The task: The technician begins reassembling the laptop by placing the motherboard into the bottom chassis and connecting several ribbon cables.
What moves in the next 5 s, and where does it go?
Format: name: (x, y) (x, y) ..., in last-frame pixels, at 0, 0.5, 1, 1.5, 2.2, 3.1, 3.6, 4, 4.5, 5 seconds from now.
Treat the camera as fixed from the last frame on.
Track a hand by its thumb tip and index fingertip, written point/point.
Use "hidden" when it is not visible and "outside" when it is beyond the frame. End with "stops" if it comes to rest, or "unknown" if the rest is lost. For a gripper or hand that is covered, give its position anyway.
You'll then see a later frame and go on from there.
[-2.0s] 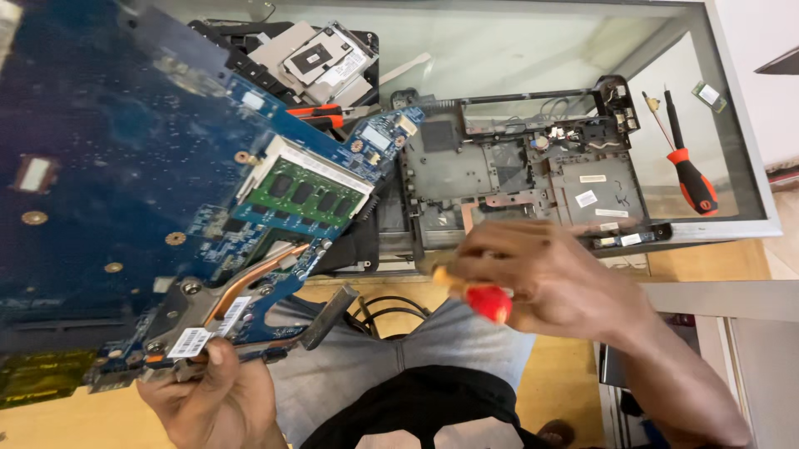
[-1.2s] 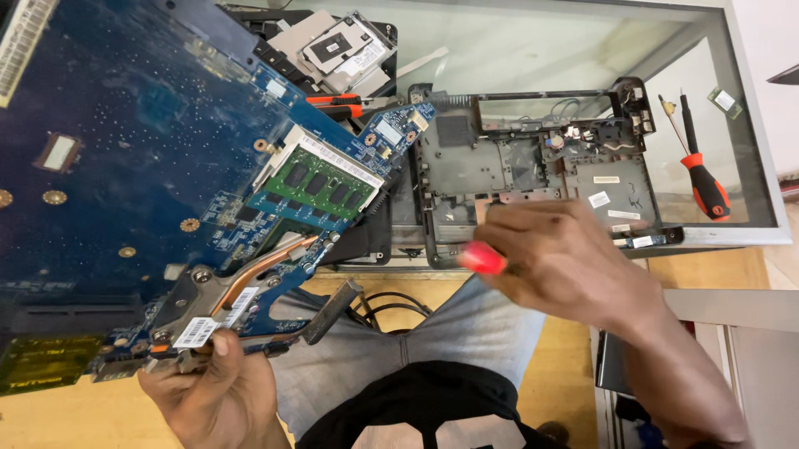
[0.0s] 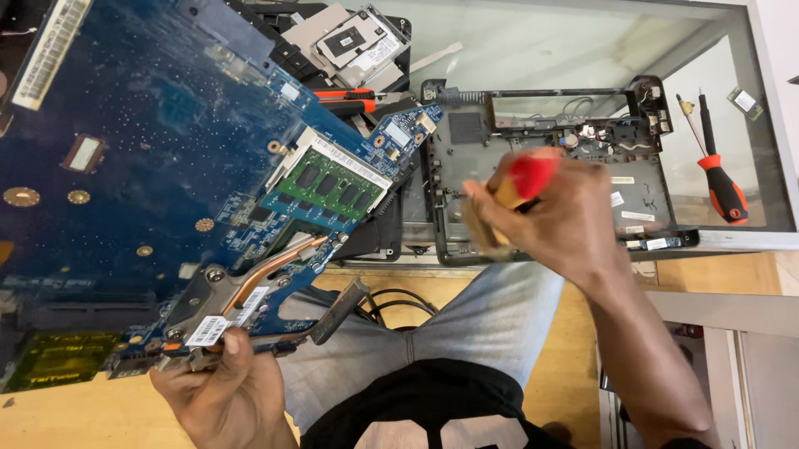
blue laptop motherboard: (187, 182) (192, 178) (198, 181) (193, 173) (207, 179) (196, 180) (206, 178) (213, 176) (206, 182) (190, 176)
paintbrush with red-tipped wooden handle: (506, 197) (480, 209) (511, 242) (525, 237) (536, 245) (549, 260) (523, 211) (551, 227) (599, 241) (527, 272)
left hand: (234, 345)/(193, 352) (236, 341)/(204, 366) (240, 345)/(204, 366) (236, 338)/(199, 349) (244, 338)/(209, 360) (241, 343)/(208, 356) (245, 342)/(210, 373) (248, 337)/(210, 378) (244, 342)/(207, 348) (234, 343)/(184, 340)
right hand: (474, 187)/(491, 193) (435, 209)/(470, 206) (474, 250)/(509, 230) (491, 218)/(509, 226) (492, 225)/(507, 234) (505, 242)/(525, 230) (516, 184)/(514, 205) (560, 207)/(563, 210) (600, 215)/(602, 228) (515, 275)/(518, 260)

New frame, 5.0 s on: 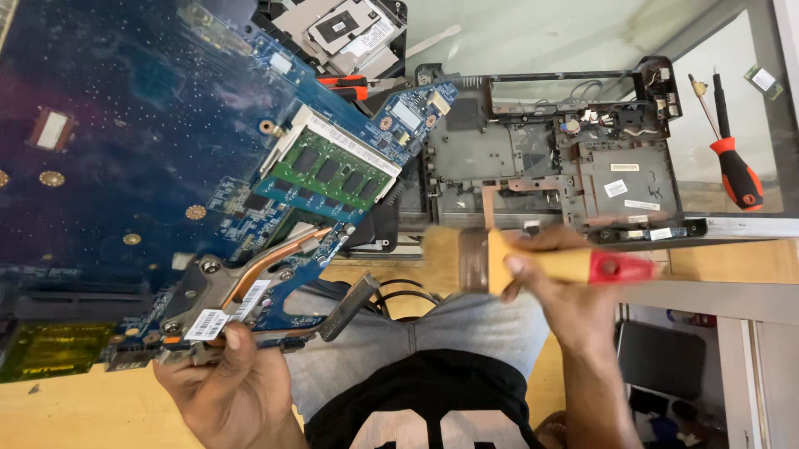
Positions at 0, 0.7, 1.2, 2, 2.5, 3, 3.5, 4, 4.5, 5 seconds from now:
blue laptop motherboard: (181, 171) (169, 173) (167, 176) (150, 179) (160, 185) (172, 159) (193, 164) (319, 156) (559, 215) (744, 339)
paintbrush with red-tipped wooden handle: (527, 263) (521, 205) (506, 177) (556, 204) (719, 203) outside outside stops
left hand: (231, 340)/(180, 337) (232, 341)/(206, 362) (229, 351)/(206, 379) (219, 349)/(195, 389) (211, 338)/(191, 381) (222, 315)/(220, 339) (230, 312)/(226, 346) (339, 306)/(310, 286) (494, 295)/(457, 315) (612, 328)/(665, 307)
right hand: (515, 266)/(518, 250) (489, 215)/(505, 184) (460, 183)/(491, 152) (513, 191)/(529, 177) unknown

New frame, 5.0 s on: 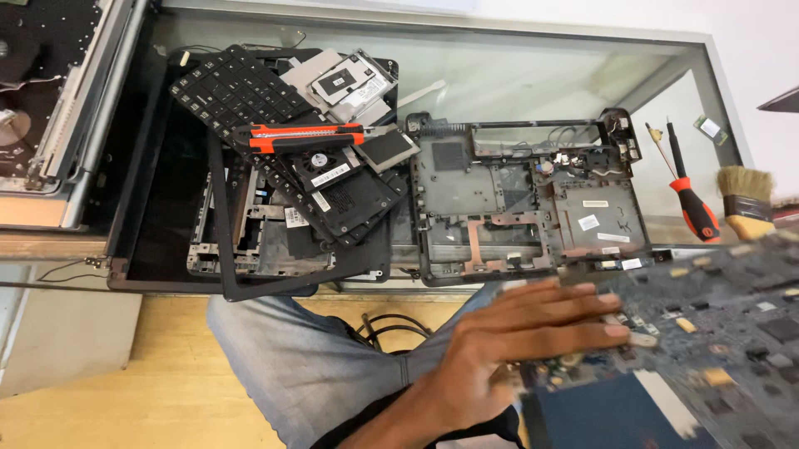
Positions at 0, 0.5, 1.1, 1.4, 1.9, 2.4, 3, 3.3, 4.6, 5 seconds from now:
blue laptop motherboard: (674, 349) (613, 306) (527, 260) (507, 248) (503, 256) (514, 265) (515, 270) (515, 269) (513, 264) (524, 257)
small black plate with gray frame: (387, 147) (387, 147) (402, 146) (408, 146) (407, 147) (398, 158) (380, 146) stops
left hand: (572, 344)/(611, 323) (549, 307)/(578, 294) (394, 180)/(420, 118) (400, 168)/(406, 115) (393, 168)/(403, 120) (380, 173)/(392, 131) (488, 184)/(519, 176) (523, 178)/(543, 173) (530, 173)/(568, 159) (584, 173)/(557, 195)

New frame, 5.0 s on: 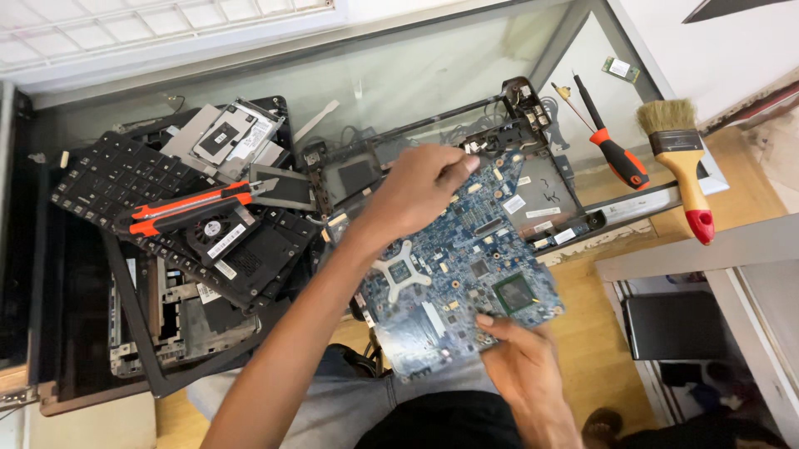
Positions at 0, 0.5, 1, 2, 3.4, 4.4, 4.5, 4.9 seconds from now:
blue laptop motherboard: (447, 264) (515, 224) (475, 267) (511, 225) hidden (381, 179) (390, 186) (391, 193)
left hand: (475, 167)/(454, 197) (460, 163)/(497, 130) (369, 264)/(397, 241) (367, 217)/(332, 167) unknown
right hand: (482, 321)/(500, 289) (547, 323)/(546, 271) (535, 333)/(508, 293) (531, 294)/(559, 242) (490, 148)/(490, 139) (517, 117)/(506, 103) (541, 108)/(517, 99) (537, 115)/(522, 109)

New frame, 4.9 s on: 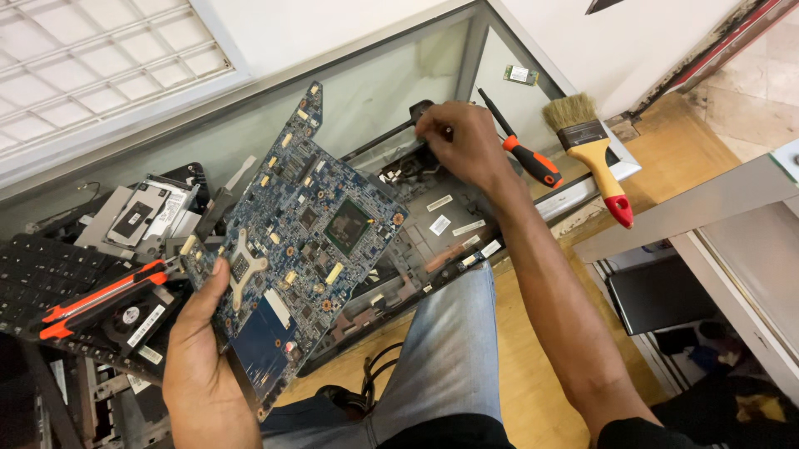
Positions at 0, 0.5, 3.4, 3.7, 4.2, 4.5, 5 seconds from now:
blue laptop motherboard: (297, 249) (294, 256) hidden hidden hidden hidden (327, 324)
left hand: (230, 264)/(238, 256) (221, 273)/(217, 261) unknown
right hand: (437, 141)/(421, 139) (405, 157)/(407, 148) (414, 154)/(392, 149) (406, 164)/(401, 155) (408, 170)/(394, 155) (412, 171)/(405, 158) (397, 162)/(392, 162)

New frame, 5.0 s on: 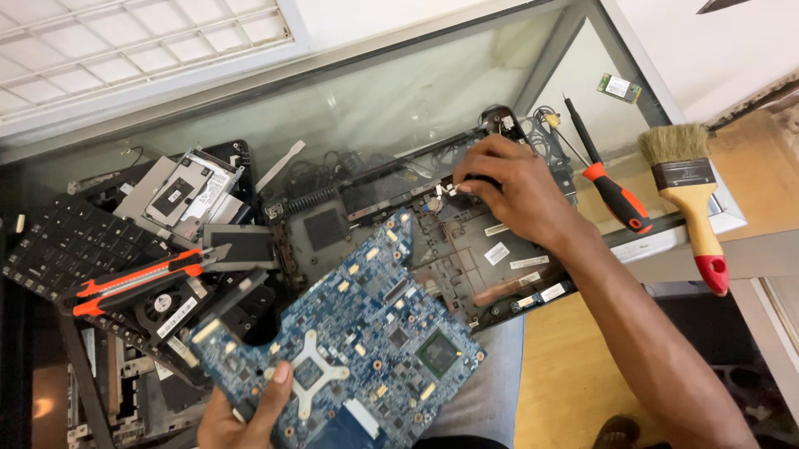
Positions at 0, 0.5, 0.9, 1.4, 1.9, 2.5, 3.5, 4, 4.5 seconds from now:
blue laptop motherboard: (356, 343) (383, 319) (390, 299) (378, 282) (376, 286) (378, 280) (380, 303) (376, 282) (368, 282)
black cable with white connector: (451, 191) (454, 189) (467, 188) (459, 191) (458, 199) (453, 192) (461, 191) (457, 191) (443, 193)
left hand: (286, 361)/(257, 353) (311, 313)/(291, 299) (322, 293)/(343, 282) (313, 291)/(315, 267) (322, 322)/(311, 273) (310, 276)/(319, 277) (309, 292)/(290, 264) (306, 279)/(296, 260) (296, 282)/(287, 263)
right hand: (460, 182)/(455, 181) (464, 192)/(463, 184) (465, 198)/(478, 191) (467, 190)/(471, 193) (470, 200)/(469, 199) (460, 191)/(457, 190) (462, 184)/(459, 182) (460, 186)/(459, 180) (453, 201)/(450, 187)

